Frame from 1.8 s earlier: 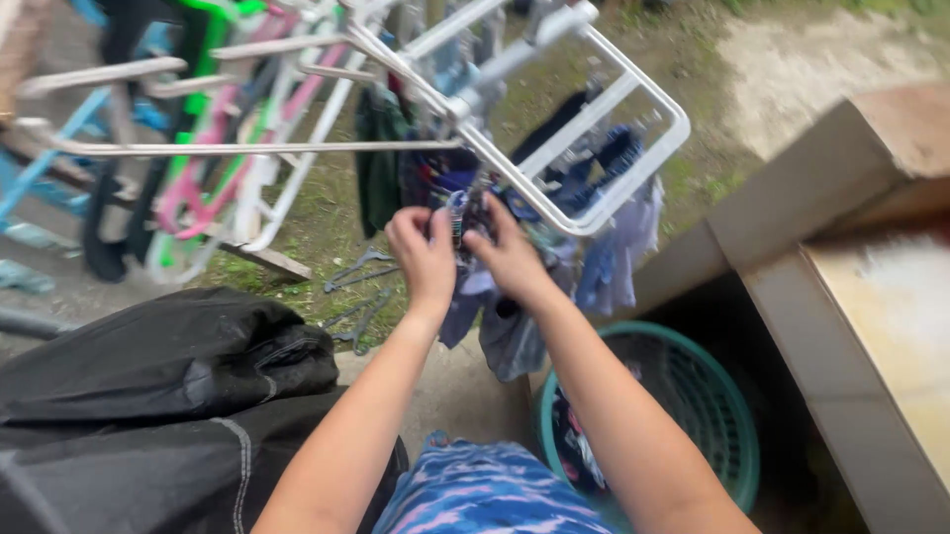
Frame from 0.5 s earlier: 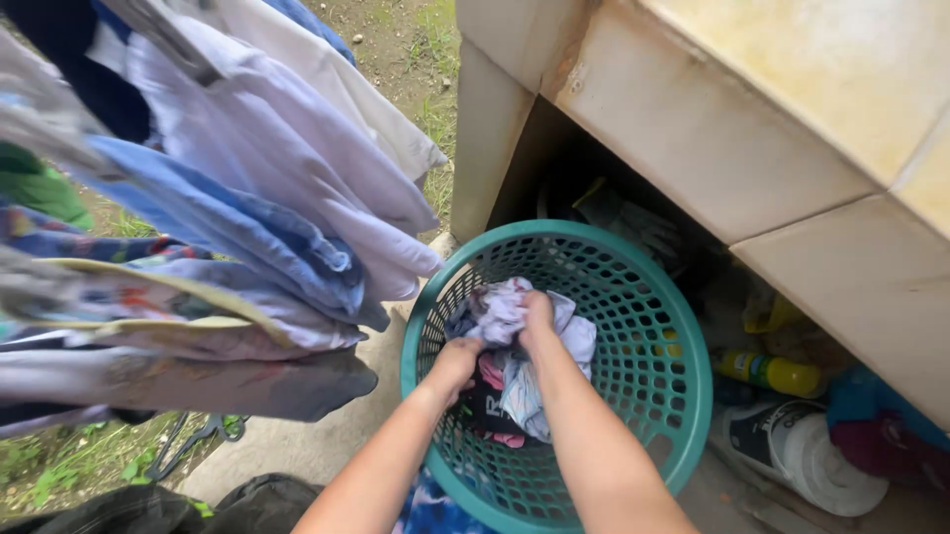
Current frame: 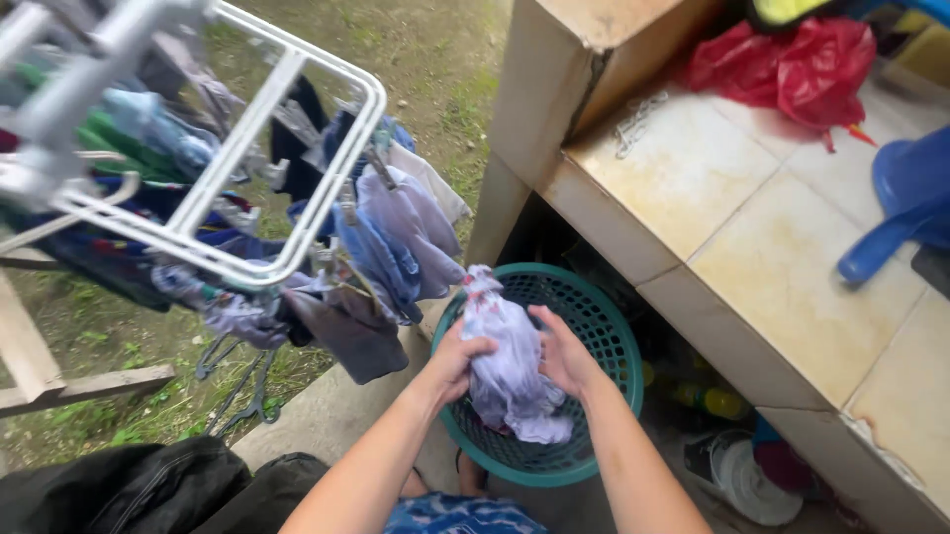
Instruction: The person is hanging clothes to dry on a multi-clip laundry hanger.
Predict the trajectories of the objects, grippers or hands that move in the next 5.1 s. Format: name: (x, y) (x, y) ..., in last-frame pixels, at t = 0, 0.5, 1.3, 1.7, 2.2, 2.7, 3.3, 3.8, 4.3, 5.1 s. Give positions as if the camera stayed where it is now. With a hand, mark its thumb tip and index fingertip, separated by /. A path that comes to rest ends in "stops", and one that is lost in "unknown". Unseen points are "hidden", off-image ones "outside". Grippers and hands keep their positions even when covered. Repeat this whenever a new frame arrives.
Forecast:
lavender floral garment: (508, 360) outside outside hidden outside outside outside stops
white multi-clip laundry hanger: (148, 126) (148, 126) (148, 126) (148, 126) (79, 100) (82, 105) outside outside outside (116, 97)
beige plastic clothes hanger: (59, 208) (59, 208) (59, 208) (59, 208) (59, 208) (59, 208) (59, 208) outside outside outside
left hand: (494, 344)/(497, 311) (318, 397)/(311, 357) (109, 449)/(137, 445) (109, 435)/(97, 404) (242, 279)/(230, 261) (252, 222)/(222, 200) (85, 276)/(46, 274) outside outside outside
right hand: (543, 313)/(521, 320) (355, 362)/(334, 352) (172, 459)/(168, 453) (219, 339)/(245, 279) (177, 195)/(232, 152) (247, 165)/(246, 156) (99, 275)/(110, 252) outside (1, 272)/outside (117, 200)/(118, 160)

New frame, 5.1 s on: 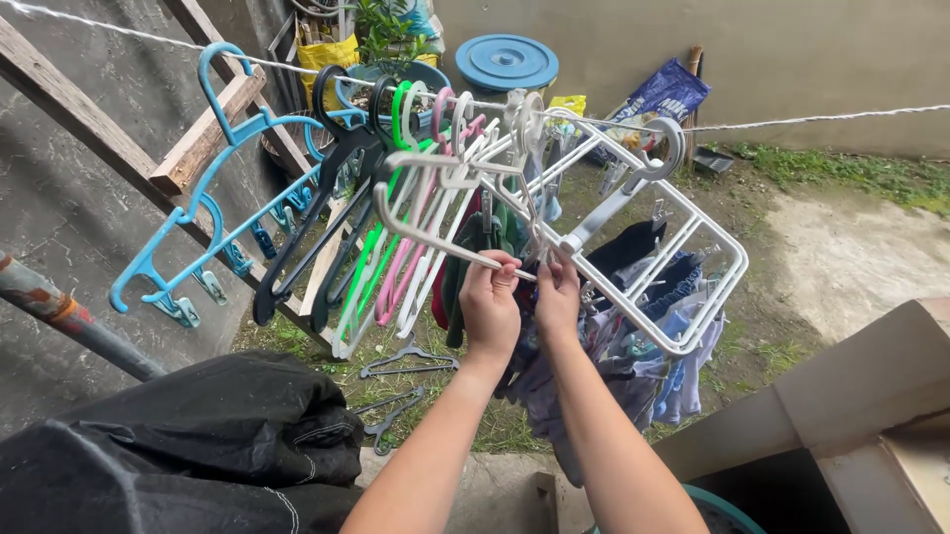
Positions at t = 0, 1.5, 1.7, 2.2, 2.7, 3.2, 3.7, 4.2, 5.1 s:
white multi-clip laundry hanger: (609, 230) (597, 252) (598, 252) (611, 255) stops
beige plastic clothes hanger: (468, 205) (430, 202) (423, 197) (420, 186) (252, 186) (407, 263) stops
bunch of colourful plastic hangers: (389, 230) (389, 230) (389, 230) (389, 230) (339, 201) (364, 265) stops
left hand: (507, 260)/(511, 263) (456, 252)/(464, 255) (461, 253)/(468, 255) (450, 248)/(455, 249) (314, 230)/(316, 227) (411, 286)/(410, 284) outside outside/(571, 533) outside
right hand: (543, 266)/(555, 247) (574, 279)/(555, 280) (566, 276)/(556, 276) (538, 283)/(533, 267) (455, 216)/(466, 185) (493, 353)/(482, 339) outside outside outside

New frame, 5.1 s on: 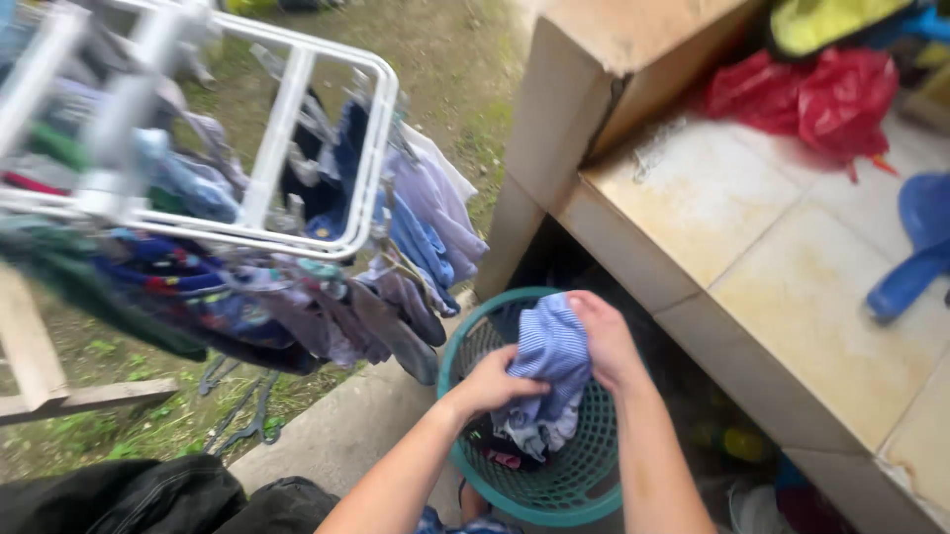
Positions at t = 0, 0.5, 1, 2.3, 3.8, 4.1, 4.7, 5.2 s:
blue striped garment: (549, 353) (407, 360) (326, 367) (360, 442) (415, 271) (375, 244) (393, 236) (393, 236)
white multi-clip laundry hanger: (156, 119) (156, 119) (156, 119) (77, 137) (167, 129) (165, 133) (144, 173) (144, 173)
left hand: (544, 387)/(544, 358) (382, 335)/(394, 313) (268, 388)/(210, 352) (321, 408)/(318, 394) (358, 217)/(331, 212) (327, 209)/(321, 203) (321, 214)/(304, 209) (525, 352)/(515, 344)
right hand: (572, 301)/(558, 299) (395, 368)/(391, 316) (271, 337)/(286, 325) (271, 323)/(257, 261) (324, 172)/(319, 142) (320, 170)/(325, 161) (352, 178)/(351, 172) (525, 347)/(519, 342)

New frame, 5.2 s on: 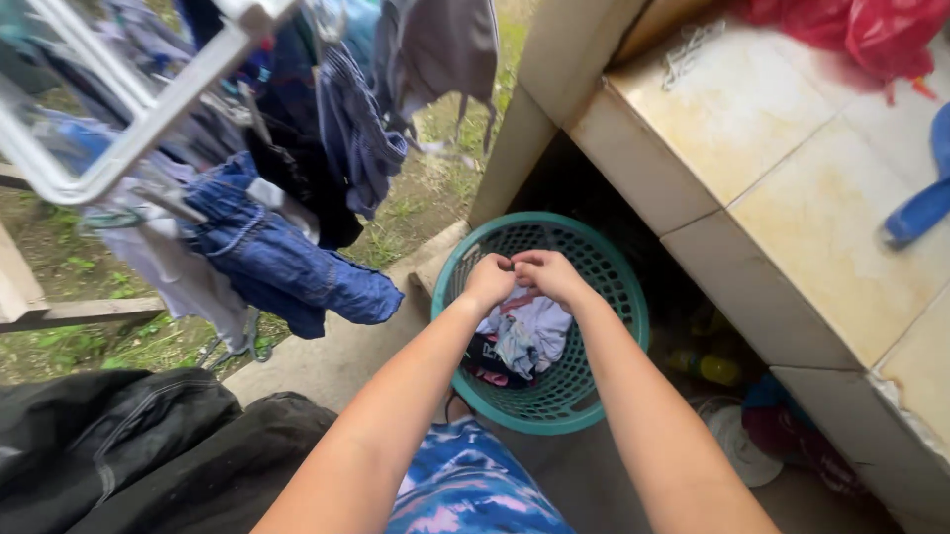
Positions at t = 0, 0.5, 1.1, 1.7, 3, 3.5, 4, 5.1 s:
red and grey garment: hidden (489, 311) (489, 311) (519, 317) (475, 245) (463, 212) (434, 181) (400, 166)
white multi-clip laundry hanger: (119, 67) (119, 67) (119, 67) (119, 67) (119, 67) (119, 67) (119, 67) outside
black garment with pink print: (487, 363) (487, 363) (495, 313) (532, 309) stops
left hand: (517, 271)/(508, 263) (475, 311)/(470, 305) (483, 313)/(474, 295) (514, 330)/(519, 295) (418, 167)/(427, 164) (432, 196)/(385, 148) (406, 78)/(396, 56) (364, 67)/(352, 48)
right hand: (518, 266)/(512, 260) (500, 306)/(502, 294) (490, 354)/(490, 319) (533, 311)/(532, 313) (455, 213)/(454, 155) (454, 112)/(439, 122) outside outside

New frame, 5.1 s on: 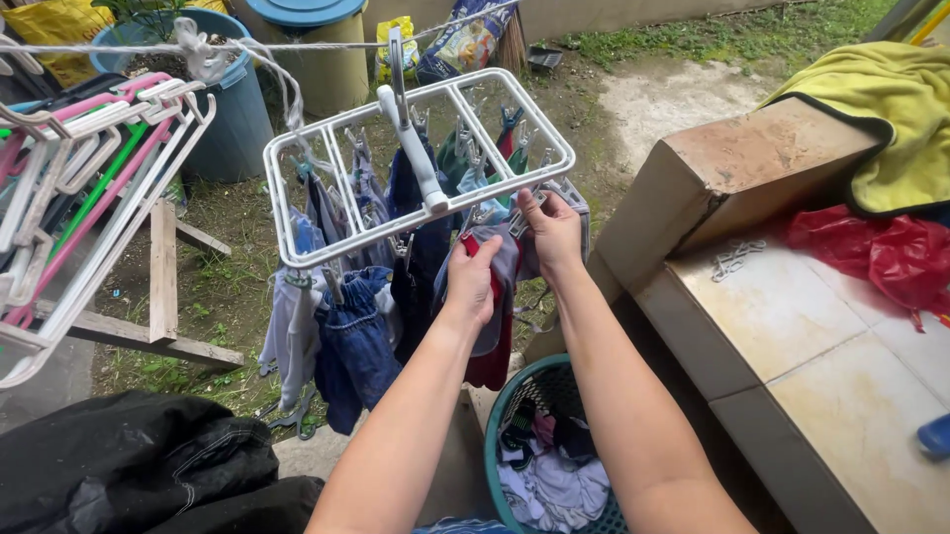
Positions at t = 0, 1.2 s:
red and grey garment: (487, 304) (387, 322)
left hand: (497, 237)/(490, 224) (543, 448)/(543, 441)
right hand: (523, 192)/(521, 200) (590, 480)/(587, 468)

